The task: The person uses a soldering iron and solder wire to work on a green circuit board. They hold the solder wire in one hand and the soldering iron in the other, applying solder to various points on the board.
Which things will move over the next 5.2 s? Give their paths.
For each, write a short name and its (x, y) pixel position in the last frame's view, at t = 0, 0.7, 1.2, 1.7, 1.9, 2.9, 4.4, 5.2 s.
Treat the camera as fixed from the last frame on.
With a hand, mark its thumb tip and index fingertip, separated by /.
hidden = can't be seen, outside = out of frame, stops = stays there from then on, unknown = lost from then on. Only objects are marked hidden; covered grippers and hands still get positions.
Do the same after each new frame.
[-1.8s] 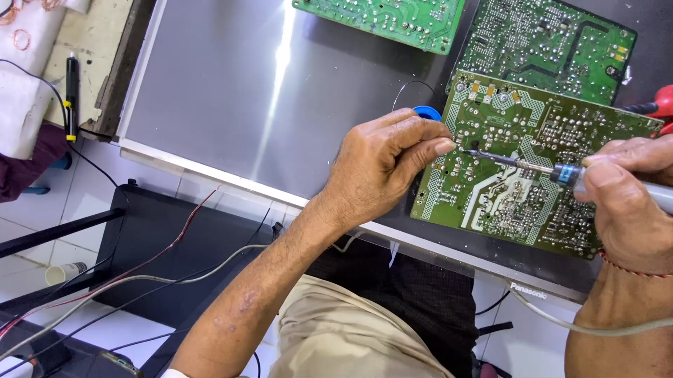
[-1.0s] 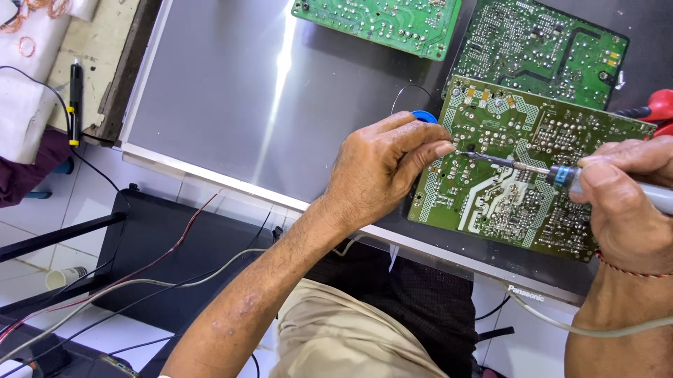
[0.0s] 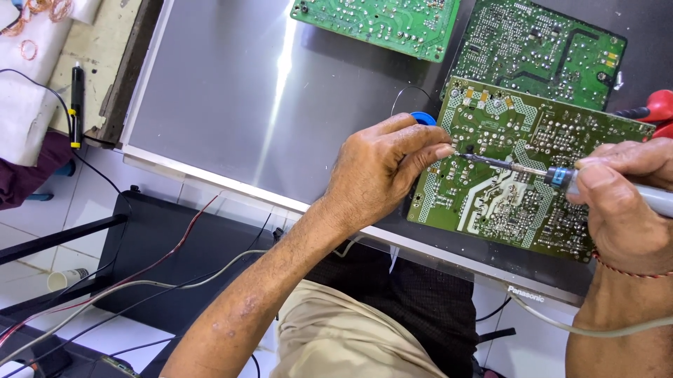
grey soldering iron with blue collar: (560, 177) (557, 176) (560, 178) (564, 177) (594, 178) (578, 197) (571, 194) (570, 195)
thin silver solder wire: (454, 153) (455, 153) (457, 154) (450, 148) (440, 140) (474, 160) stops
left hand: (447, 151)/(448, 142) (450, 153)/(448, 143) (449, 155)/(450, 142) (444, 146)/(443, 139) (431, 141)/(418, 155) (469, 165)/(463, 152) (468, 159)/(461, 153) (469, 159)/(464, 153)
right hand: (592, 170)/(606, 168) (587, 172)/(599, 163) (589, 170)/(607, 167) (594, 171)/(607, 168) (629, 168)/(629, 166) (608, 194)/(619, 197) (602, 194)/(613, 193) (602, 195)/(614, 191)

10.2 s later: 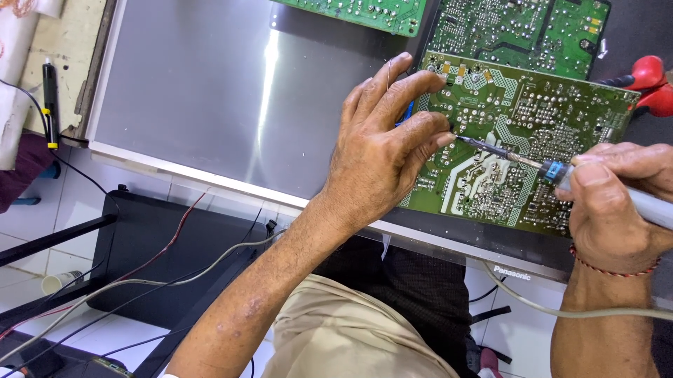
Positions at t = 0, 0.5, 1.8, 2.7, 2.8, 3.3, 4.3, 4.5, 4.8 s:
grey soldering iron with blue collar: (555, 171) (556, 175) (575, 181) (555, 180) stops
right hand: (588, 170)/(607, 174) (586, 171)/(611, 176) (607, 177)/(618, 189) (584, 173)/(603, 182) stops

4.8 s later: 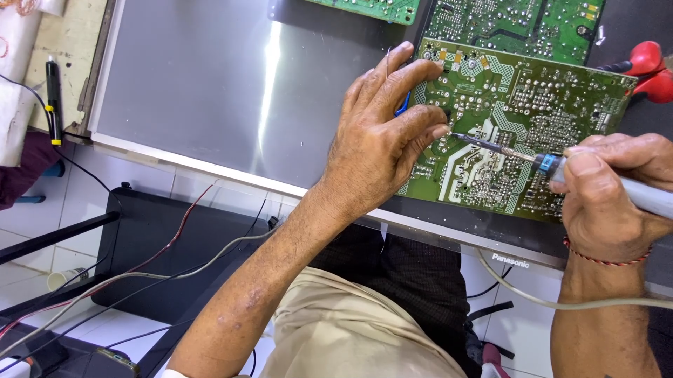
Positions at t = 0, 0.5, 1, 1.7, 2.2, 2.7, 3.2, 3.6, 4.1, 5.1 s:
grey soldering iron with blue collar: (550, 165) (553, 164) (549, 162) (550, 162) (566, 163) (575, 158) (583, 164) (566, 171) (540, 175) (539, 173)
thin silver solder wire: (448, 130) (448, 130) (446, 127) (448, 126) (442, 116) (438, 111) (419, 107) (411, 121) (410, 150) (412, 149)
left hand: (446, 128)/(440, 124) (445, 127)/(438, 120) (443, 125)/(435, 119) (447, 125)/(437, 118) (435, 119)/(431, 112) (428, 120)/(420, 116) (418, 112)/(403, 106) (393, 132)/(393, 133) (400, 151)/(397, 156) (403, 149)/(397, 155)
right hand: (581, 160)/(600, 165) (582, 159)/(603, 165) (578, 154)/(596, 160) (581, 155)/(598, 162) (597, 158)/(608, 163) (603, 147)/(618, 165) (617, 161)/(629, 166) (600, 166)/(610, 171) (568, 171)/(582, 169) (570, 171)/(582, 167)

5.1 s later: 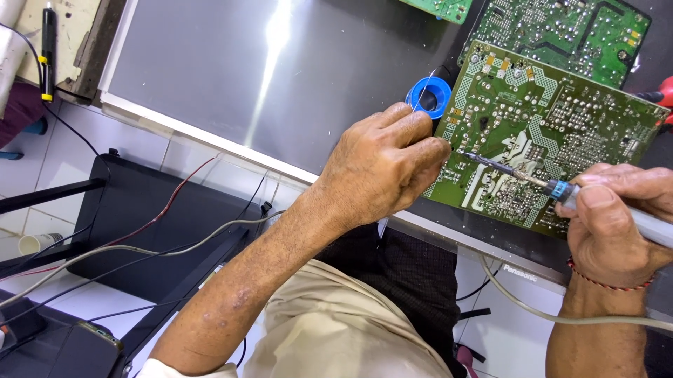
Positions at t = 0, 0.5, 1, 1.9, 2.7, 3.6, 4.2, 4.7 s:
grey soldering iron with blue collar: (560, 190) (559, 190) (559, 190) (559, 190) (561, 188) (574, 198) (566, 200) (567, 199)
thin silver solder wire: (452, 151) (454, 150) (454, 151) (455, 151) (457, 151) (475, 164) stops
left hand: (444, 150)/(434, 155) (438, 147)/(433, 156) (440, 150)/(436, 154) (443, 149)/(437, 153) (441, 150)/(440, 152) (468, 169)/(462, 170) (473, 157)/(461, 165) (474, 157)/(463, 163)
right hand: (594, 192)/(604, 190) (589, 191)/(606, 190) (591, 191)/(607, 191) (590, 190)/(603, 190) (590, 188)/(604, 188) (609, 197)/(625, 199) (597, 197)/(611, 201) (597, 199)/(609, 198)

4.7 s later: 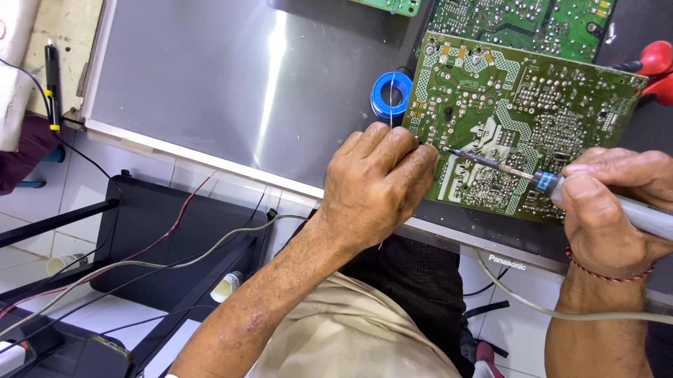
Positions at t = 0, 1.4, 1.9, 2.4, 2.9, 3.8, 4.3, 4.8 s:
grey soldering iron with blue collar: (547, 183) (548, 181) (549, 182) (565, 180) (550, 191) (582, 157) (555, 161) (548, 157)
thin silver solder wire: (440, 152) (438, 151) (430, 154) (415, 129) (416, 159) (411, 124) stops
left hand: (433, 149)/(424, 156) (431, 152)/(425, 157) (423, 161)/(417, 158) (388, 128)/(409, 125) (406, 152)/(403, 148) (402, 124)/(403, 121) stops
right hand: (576, 180)/(590, 179) (577, 178)/(593, 179) (577, 178)/(593, 179) (601, 178)/(610, 176) (581, 191)/(583, 182) (616, 151)/(614, 151) (587, 156)/(589, 148) (581, 154)/(585, 142)

